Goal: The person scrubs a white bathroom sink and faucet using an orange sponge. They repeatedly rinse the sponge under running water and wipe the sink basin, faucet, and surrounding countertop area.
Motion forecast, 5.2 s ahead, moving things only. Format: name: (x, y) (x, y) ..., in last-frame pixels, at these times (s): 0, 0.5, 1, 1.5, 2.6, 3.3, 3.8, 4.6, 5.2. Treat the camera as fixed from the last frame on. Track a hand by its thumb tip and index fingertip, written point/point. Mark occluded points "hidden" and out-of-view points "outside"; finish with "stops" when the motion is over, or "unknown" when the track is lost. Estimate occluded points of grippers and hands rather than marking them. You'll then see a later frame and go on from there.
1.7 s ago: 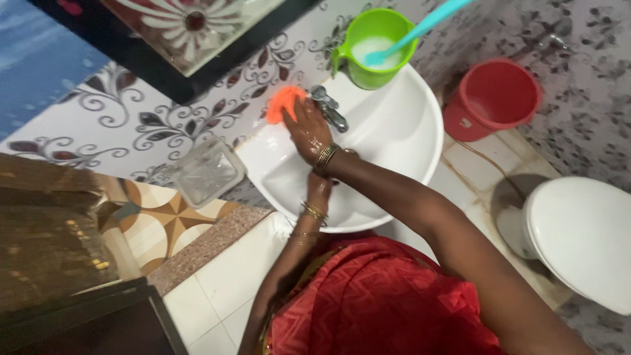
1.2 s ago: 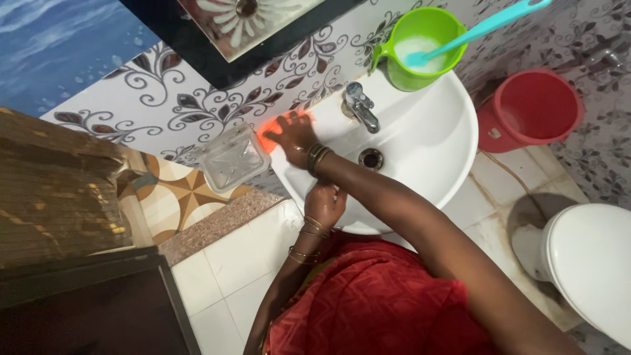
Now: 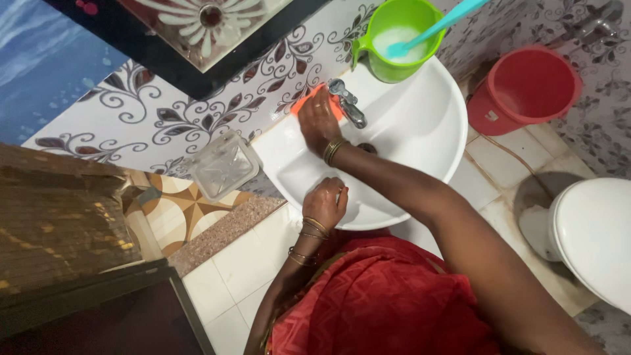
orange sponge cloth: (315, 105) (312, 114) (367, 115) (332, 87) (352, 156) (362, 133) (331, 101) (292, 122) (319, 150)
left hand: (345, 189)/(341, 189) (343, 190)/(339, 189) (343, 192)/(339, 190) (343, 191)/(339, 191) (346, 194)/(341, 193) (345, 193)/(341, 193) (344, 194)/(340, 194) (327, 191)/(325, 191) (313, 197)/(312, 196)
right hand: (301, 127)/(301, 109) (313, 136)/(305, 120) (373, 122)/(367, 109) (350, 106)/(339, 92) (361, 168)/(350, 151) (348, 150)/(343, 142) (332, 122)/(326, 106) (298, 133)/(301, 121) (315, 152)/(326, 142)

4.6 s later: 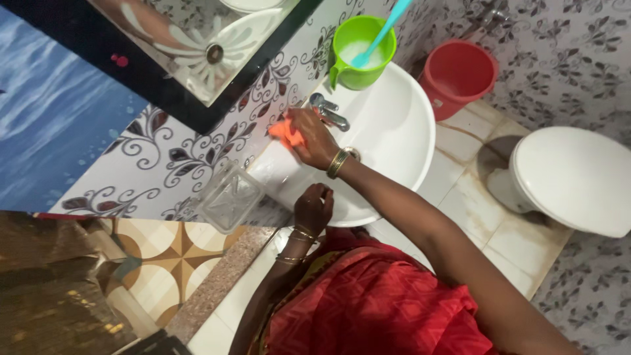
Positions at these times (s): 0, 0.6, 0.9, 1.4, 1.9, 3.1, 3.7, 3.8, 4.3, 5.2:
orange sponge cloth: (287, 133) (308, 159) (294, 180) (334, 128) (320, 204) (384, 88) (341, 199) (406, 137) (334, 208) (337, 173)
left hand: (333, 191)/(331, 192) (323, 199)/(321, 199) (321, 198)/(319, 198) (325, 198)/(324, 200) (312, 184)/(313, 185) (331, 176)/(327, 179) (331, 176)/(327, 179) (332, 177)/(328, 180) (329, 178)/(325, 183) (309, 173)/(313, 175)
right hand: (294, 142)/(296, 130) (305, 163)/(312, 151) (297, 177)/(305, 164) (329, 126)/(340, 116) (330, 207)/(324, 207) (376, 111)/(377, 87) (344, 198)/(335, 194) (381, 155)/(377, 146) (341, 211)/(328, 205) (347, 182)/(332, 170)

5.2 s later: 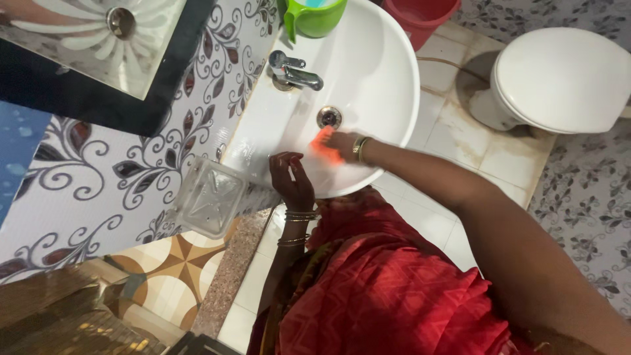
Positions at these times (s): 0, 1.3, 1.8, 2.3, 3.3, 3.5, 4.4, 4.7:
orange sponge cloth: (326, 146) hidden (369, 37) (284, 167) (263, 133) (260, 90) (223, 158) (262, 88)
left hand: (294, 158)/(299, 159) (305, 161)/(310, 165) (317, 160)/(317, 164) (307, 166)/(310, 172) (299, 185)/(292, 173) (326, 180)/(324, 178) (327, 170)/(318, 169) (328, 174)/(320, 169)
right hand: (339, 153)/(320, 144) (324, 189)/(314, 180) (376, 61)/(370, 34) (306, 179)/(305, 177) (275, 147)/(262, 133) (257, 130)/(251, 106) (246, 174)/(228, 163) (251, 117)/(255, 104)

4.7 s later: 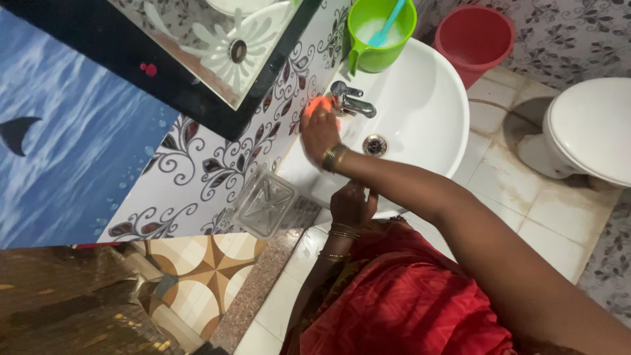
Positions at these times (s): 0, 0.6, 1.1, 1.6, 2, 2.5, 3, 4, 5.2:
orange sponge cloth: (318, 108) (290, 169) (337, 129) (392, 104) (372, 92) (376, 98) (403, 88) (454, 68) (401, 91)
green plastic mug with turquoise brush: (380, 33) (380, 33) (380, 33) (380, 33) (380, 33) (387, 34) (395, 15) (378, 36) (373, 40)
left hand: (374, 188)/(367, 183) (367, 187)/(360, 177) (374, 186)/(366, 188) (374, 159)/(373, 163) (384, 26)/(367, 29) (369, 37)/(358, 53) (375, 20)/(364, 40) (362, 39)/(349, 55) (360, 39)/(347, 61)
right hand: (306, 133)/(310, 121) (313, 171)/(295, 171) (348, 149)/(336, 131) (391, 119)/(390, 96) (385, 113)/(370, 99) (384, 101)/(369, 92) (363, 93)/(354, 89) (447, 95)/(446, 75) (395, 113)/(390, 104)

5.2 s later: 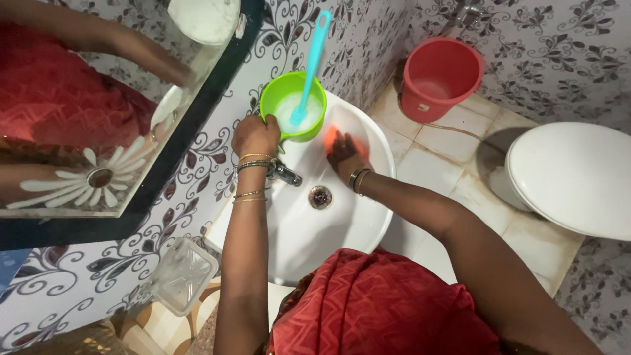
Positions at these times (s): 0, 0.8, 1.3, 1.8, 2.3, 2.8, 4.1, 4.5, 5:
orange sponge cloth: (340, 141) (353, 157) (363, 119) (342, 83) (341, 125) (342, 124) (284, 210) (373, 155) (317, 249)
left hand: (271, 115)/(264, 131) (346, 165)/(334, 139) (346, 182)/(333, 150) (342, 203)/(346, 197) (332, 199)/(334, 192) (321, 195)/(324, 193) (266, 236)/(271, 237) (259, 238)/(268, 241) (262, 238)/(269, 242)
right hand: (334, 163)/(331, 154) (353, 145)/(343, 141) (358, 121)/(371, 100) (335, 107)/(326, 84) (337, 151)/(334, 130) (351, 140)/(352, 134) (303, 227)/(296, 222) (362, 187)/(369, 181) (327, 249)/(317, 241)

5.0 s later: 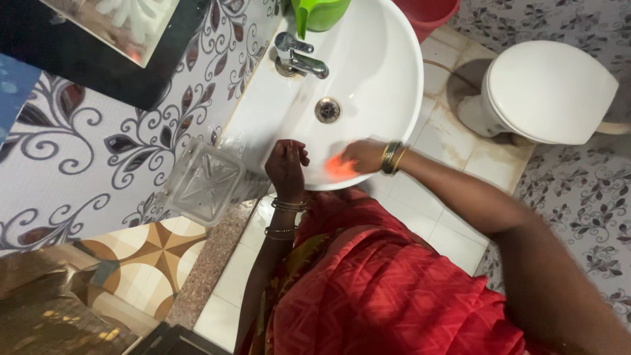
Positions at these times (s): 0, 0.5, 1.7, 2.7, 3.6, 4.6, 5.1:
orange sponge cloth: (340, 167) (343, 63) (337, 163) (287, 157) (295, 123) (331, 72) (287, 147)
left hand: (293, 142)/(301, 148) (300, 141)/(306, 146) (298, 143)/(303, 150) (290, 156)/(294, 162) (293, 153)/(298, 159) (301, 154)/(305, 162) (301, 152)/(304, 159)
right hand: (353, 165)/(340, 159) (343, 84)/(334, 78) (344, 169)/(338, 160) (290, 160)/(280, 155) (294, 117)/(308, 101) (329, 63)/(333, 58) (300, 160)/(292, 148)

